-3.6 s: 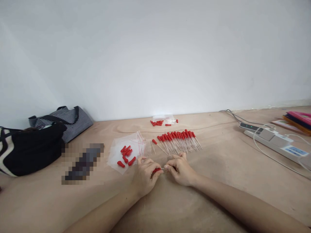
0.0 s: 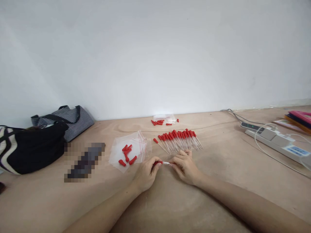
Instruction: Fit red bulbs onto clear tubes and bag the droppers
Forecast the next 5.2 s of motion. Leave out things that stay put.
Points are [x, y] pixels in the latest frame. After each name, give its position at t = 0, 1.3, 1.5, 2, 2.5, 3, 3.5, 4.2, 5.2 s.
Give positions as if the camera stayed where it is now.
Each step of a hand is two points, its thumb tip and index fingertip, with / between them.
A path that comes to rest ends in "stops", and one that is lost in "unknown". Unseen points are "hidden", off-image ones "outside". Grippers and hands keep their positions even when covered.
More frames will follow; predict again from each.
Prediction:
red rubber bulb: [158, 163] [157, 166] [158, 168] [159, 171] [156, 168] hidden hidden hidden hidden
clear tube: [167, 163] [165, 165] [165, 167] [166, 171] [165, 168] [161, 144] hidden hidden hidden
red rubber bulb: [128, 151] [128, 151] [128, 151] [128, 151] [128, 151] [128, 151] [123, 150] [123, 152] [158, 164]
left hand: [160, 163]/[162, 165] [161, 167]/[161, 168] [161, 170]/[160, 171] [162, 171]/[158, 175] [160, 169]/[158, 170] [131, 147]/[131, 146] [128, 149]/[127, 151] [128, 151]/[126, 154] [159, 166]/[162, 167]
right hand: [171, 164]/[171, 167] [167, 165]/[169, 170] [169, 167]/[167, 170] [168, 168]/[170, 177] [168, 168]/[170, 173] [160, 142]/[163, 147] [159, 144]/[165, 149] [151, 145]/[153, 145] [177, 165]/[174, 167]

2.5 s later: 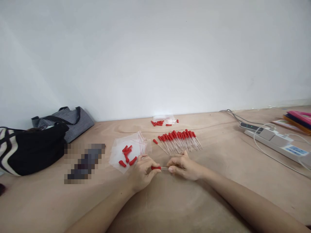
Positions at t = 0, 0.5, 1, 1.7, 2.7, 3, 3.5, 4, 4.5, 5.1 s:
clear tube: [165, 168] [161, 145] hidden hidden hidden hidden hidden hidden hidden hidden
red rubber bulb: [128, 152] [128, 152] [124, 151] [124, 152] [159, 164] [158, 163] [157, 166] [158, 169] [158, 170] [158, 166]
clear tube: hidden hidden hidden hidden [168, 164] [168, 164] [166, 166] [166, 169] [165, 170] [164, 166]
left hand: [160, 169]/[159, 171] [132, 148]/[132, 147] [128, 150]/[127, 152] [128, 152]/[126, 155] [159, 166]/[162, 167] [159, 165]/[162, 166] [160, 167]/[162, 169] [162, 169]/[161, 173] [161, 170]/[162, 174] [160, 167]/[164, 166]
right hand: [168, 168]/[170, 173] [160, 143]/[163, 148] [159, 145]/[165, 149] [151, 146]/[153, 146] [177, 166]/[175, 168] [176, 166]/[174, 168] [172, 167]/[168, 167] [170, 167]/[169, 172] [165, 167]/[168, 177] [167, 165]/[168, 169]

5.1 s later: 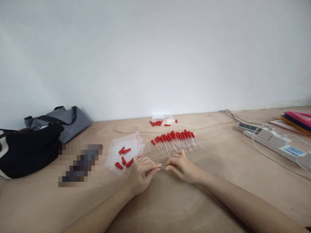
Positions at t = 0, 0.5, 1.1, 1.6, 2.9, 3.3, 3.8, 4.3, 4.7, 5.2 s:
red rubber bulb: [156, 168] [169, 138] hidden hidden hidden hidden hidden hidden hidden hidden
clear tube: [163, 168] [172, 145] hidden hidden hidden hidden hidden hidden hidden hidden
red rubber bulb: [130, 162] [130, 162] [130, 161] [132, 162] [157, 170] [155, 173] [155, 173] [150, 165] hidden hidden
clear tube: hidden hidden hidden hidden [164, 169] [164, 171] [163, 172] [160, 167] [162, 146] hidden
left hand: [158, 169]/[162, 168] [131, 149]/[130, 144] [134, 160]/[130, 160] [133, 162]/[132, 164] [158, 170]/[160, 173] [160, 172]/[160, 176] [161, 173]/[159, 177] [154, 166]/[155, 163] [125, 152]/[127, 151] [127, 152]/[127, 152]
right hand: [165, 167]/[166, 171] [169, 142]/[170, 146] [153, 146]/[156, 147] [147, 144]/[149, 146] [172, 168]/[167, 171] [167, 169]/[168, 174] [164, 169]/[167, 179] [165, 169]/[167, 171] [161, 146]/[163, 150] [153, 146]/[156, 148]

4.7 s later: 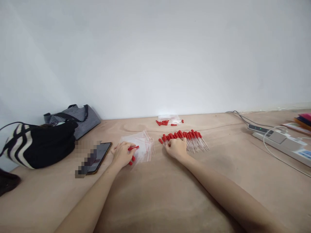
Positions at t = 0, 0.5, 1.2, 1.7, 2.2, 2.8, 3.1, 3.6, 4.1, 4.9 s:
red rubber bulb: [135, 148] [135, 148] [147, 149] [166, 161] [165, 164] [166, 168] [166, 168] [163, 163] hidden hidden
clear tube: hidden hidden [157, 142] [174, 161] [173, 164] [172, 167] [171, 168] [170, 165] [162, 146] hidden
left hand: [134, 148]/[135, 148] [135, 148]/[135, 149] [148, 151]/[150, 150] [167, 163]/[168, 166] [167, 164]/[168, 167] [168, 167]/[168, 171] [168, 169]/[168, 173] [165, 163]/[167, 166] [131, 146]/[131, 145] [132, 143]/[132, 143]
right hand: [168, 144]/[169, 148] [160, 144]/[163, 146] [162, 144]/[163, 146] [183, 163]/[178, 163] [180, 166]/[176, 167] [176, 167]/[177, 173] [174, 167]/[176, 175] [175, 168]/[176, 170] [163, 146]/[163, 147] [157, 143]/[157, 145]

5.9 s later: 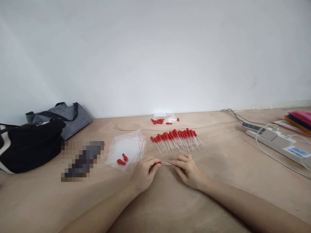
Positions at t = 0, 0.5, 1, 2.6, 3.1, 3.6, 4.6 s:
red rubber bulb: [125, 157] [125, 157] [125, 157] [125, 157] [124, 159] [147, 165] [159, 165]
clear tube: hidden hidden hidden hidden [145, 148] [166, 149] [168, 164]
left hand: [160, 164]/[162, 166] [161, 168]/[162, 171] [162, 169]/[163, 173] [126, 153]/[120, 153] [126, 154]/[126, 154] [145, 161]/[149, 162] [161, 166]/[162, 166]
right hand: [174, 166]/[167, 166] [174, 167]/[168, 169] [166, 166]/[167, 175] [147, 146]/[150, 147] [146, 144]/[148, 144] [175, 151]/[170, 151] [174, 167]/[171, 168]

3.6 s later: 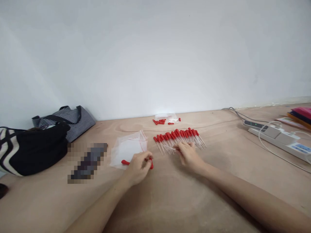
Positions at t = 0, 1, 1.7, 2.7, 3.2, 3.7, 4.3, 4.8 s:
red rubber bulb: [151, 164] [163, 165] [163, 167] [162, 167] [162, 139] [159, 138] hidden hidden
clear tube: [169, 148] [171, 164] [170, 166] [168, 166] [164, 148] [163, 146] hidden hidden
left hand: [149, 161]/[153, 162] [164, 166]/[166, 166] [165, 167]/[166, 170] [164, 167]/[165, 170] [141, 155]/[140, 146] [124, 169]/[126, 164] [130, 162]/[129, 161] [130, 162]/[130, 161]
right hand: [178, 150]/[173, 150] [177, 166]/[174, 167] [179, 166]/[174, 169] [170, 165]/[170, 169] [167, 149]/[164, 149] [163, 144]/[165, 144] [147, 147]/[144, 147] [152, 147]/[151, 145]

